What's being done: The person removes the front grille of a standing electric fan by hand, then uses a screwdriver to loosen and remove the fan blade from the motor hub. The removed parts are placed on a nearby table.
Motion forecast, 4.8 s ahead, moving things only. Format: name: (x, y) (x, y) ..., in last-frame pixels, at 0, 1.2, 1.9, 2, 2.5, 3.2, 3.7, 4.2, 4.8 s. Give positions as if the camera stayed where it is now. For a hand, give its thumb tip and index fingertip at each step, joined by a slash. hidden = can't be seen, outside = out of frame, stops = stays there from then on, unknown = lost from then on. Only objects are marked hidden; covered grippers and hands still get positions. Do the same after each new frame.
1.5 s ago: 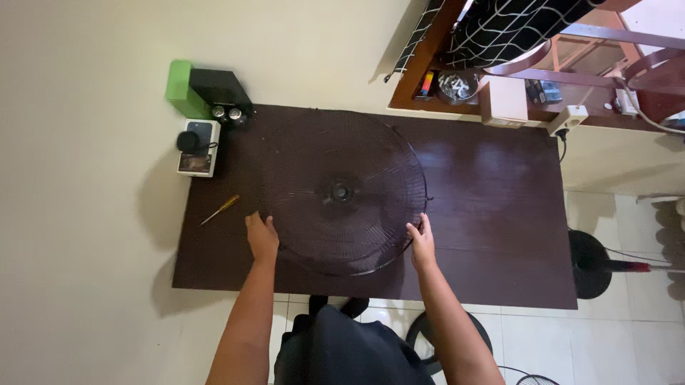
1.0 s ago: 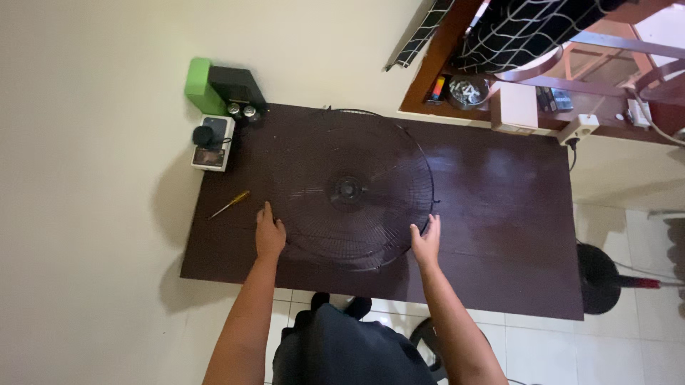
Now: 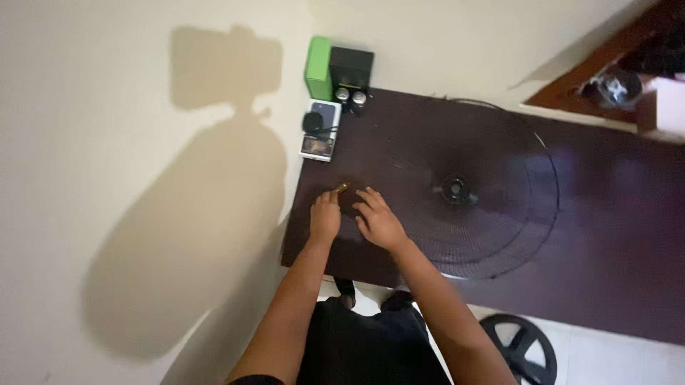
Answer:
yellow-handled screwdriver: (338, 190) outside outside outside outside outside outside outside outside
left hand: (334, 205)/(333, 195) outside outside outside outside outside outside outside outside
right hand: (358, 220)/(355, 204) outside outside outside outside outside outside outside outside

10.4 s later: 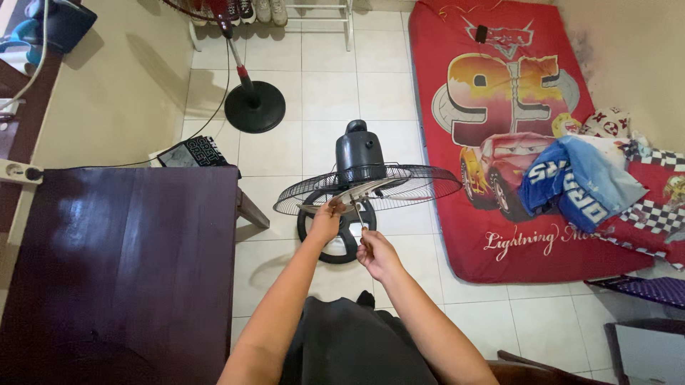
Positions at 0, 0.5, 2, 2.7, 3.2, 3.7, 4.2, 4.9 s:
left hand: (341, 206)/(343, 202) (344, 208)/(345, 204) (346, 206)/(346, 201) (342, 205)/(342, 201) (343, 206)/(343, 202) (347, 202)/(349, 197) (350, 200)/(350, 196) (355, 200)/(350, 194)

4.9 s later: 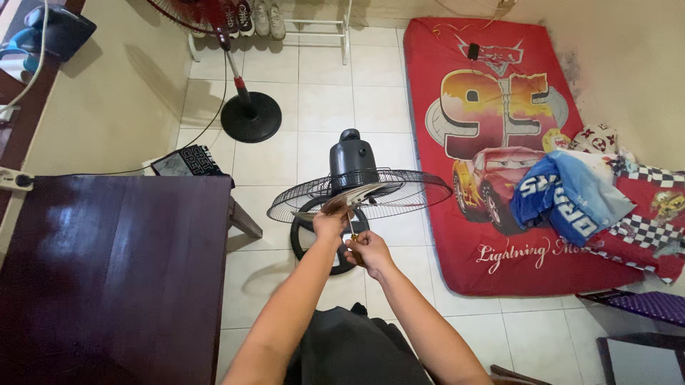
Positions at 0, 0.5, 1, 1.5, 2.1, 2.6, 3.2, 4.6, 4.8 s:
yellow-handled screwdriver: (353, 234) (352, 237) (358, 245) (280, 289) (150, 363) (127, 362) (139, 358) (241, 291) (284, 285)
small silver screw: hidden hidden (341, 247) (283, 283) (177, 343) (152, 352) (171, 346) (159, 358) (159, 358)
grey fan blade: (346, 199) (343, 200) (331, 211) stops
left hand: (347, 207)/(342, 201) (342, 216)/(336, 204) (332, 246)/(317, 230) (273, 291)/(256, 277) (150, 384)/(149, 370) (134, 382)/(121, 370) (159, 368)/(144, 357) (218, 307)/(220, 298) (264, 288)/(267, 281)
right hand: (348, 241)/(358, 242) (348, 245)/(360, 248) (344, 253)/(346, 249) (272, 294)/(265, 289) (144, 374)/(141, 368) (127, 368)/(120, 364) (151, 357)/(145, 356) (232, 299)/(233, 306) (275, 287)/(276, 300)

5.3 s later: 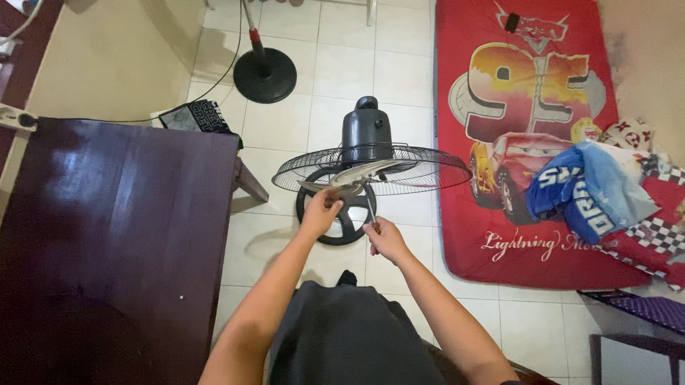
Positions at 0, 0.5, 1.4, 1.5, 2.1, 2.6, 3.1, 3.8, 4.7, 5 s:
yellow-handled screwdriver: (374, 221) (370, 211) (374, 203) (374, 203) (375, 201) (375, 202) (373, 197) (372, 210) stops
left hand: (342, 204)/(339, 193) (351, 198)/(350, 183) (355, 181)/(358, 180) (355, 181)/(358, 181) (357, 181)/(357, 182) (358, 182)/(361, 178) (358, 181)/(359, 180) (353, 185)/(356, 182) stops
right hand: (364, 226)/(367, 232) (367, 225)/(366, 212) (373, 210)/(372, 208) (373, 209)/(372, 208) (374, 208)/(373, 206) (379, 202)/(374, 213) (373, 200)/(373, 218) (381, 210)/(366, 221) (365, 208)/(372, 213) (373, 202)/(369, 209)

